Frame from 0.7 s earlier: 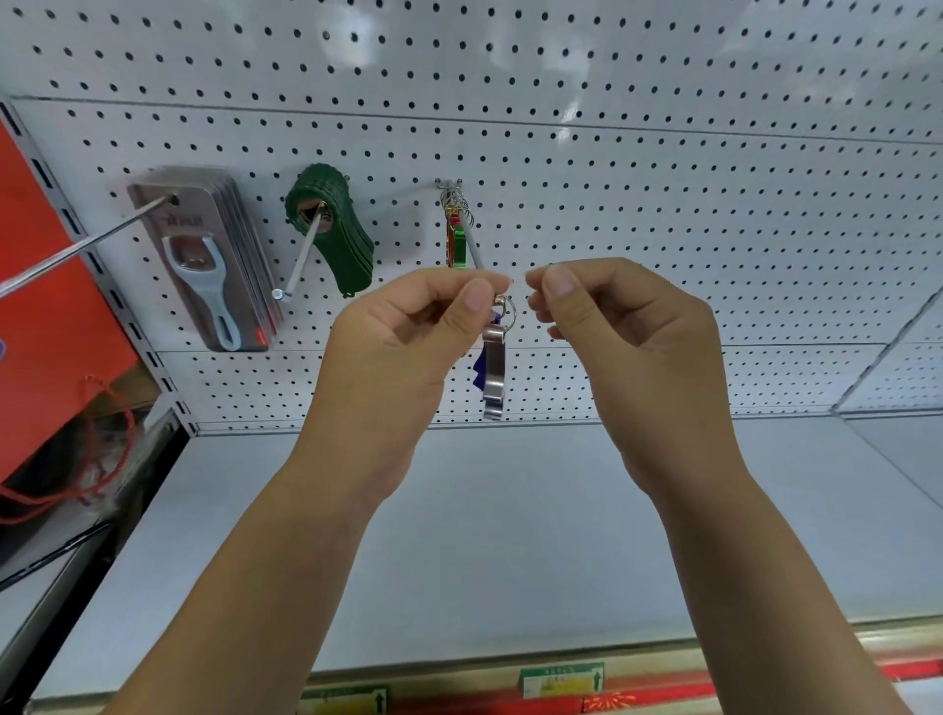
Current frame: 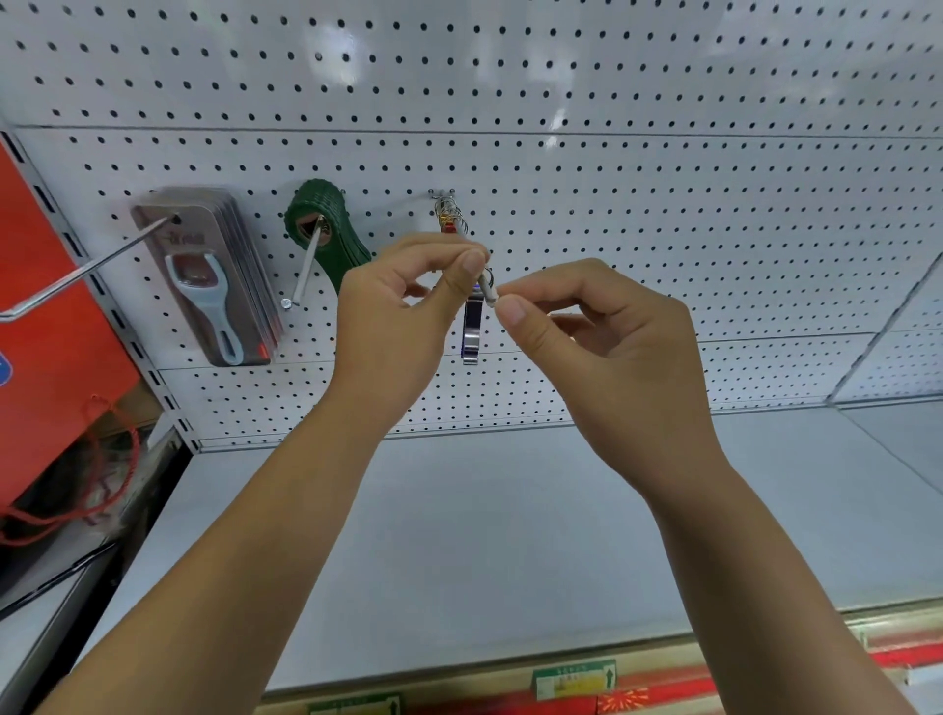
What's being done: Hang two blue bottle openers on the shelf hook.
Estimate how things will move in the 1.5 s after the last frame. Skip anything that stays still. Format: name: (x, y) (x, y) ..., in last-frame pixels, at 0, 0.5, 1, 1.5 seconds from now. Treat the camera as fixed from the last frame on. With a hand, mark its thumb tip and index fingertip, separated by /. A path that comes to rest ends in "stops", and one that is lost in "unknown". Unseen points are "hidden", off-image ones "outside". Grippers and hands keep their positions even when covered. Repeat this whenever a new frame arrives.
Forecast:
blue and silver keyring bottle openers: (473, 324) (462, 287) (463, 279) (460, 279)
left hand: (479, 254)/(485, 255) (467, 225)/(472, 225) (462, 220)/(469, 223) (459, 215)/(467, 221)
right hand: (506, 307)/(506, 302) (496, 308)/(498, 299) (499, 317)/(498, 304) (506, 326)/(497, 302)

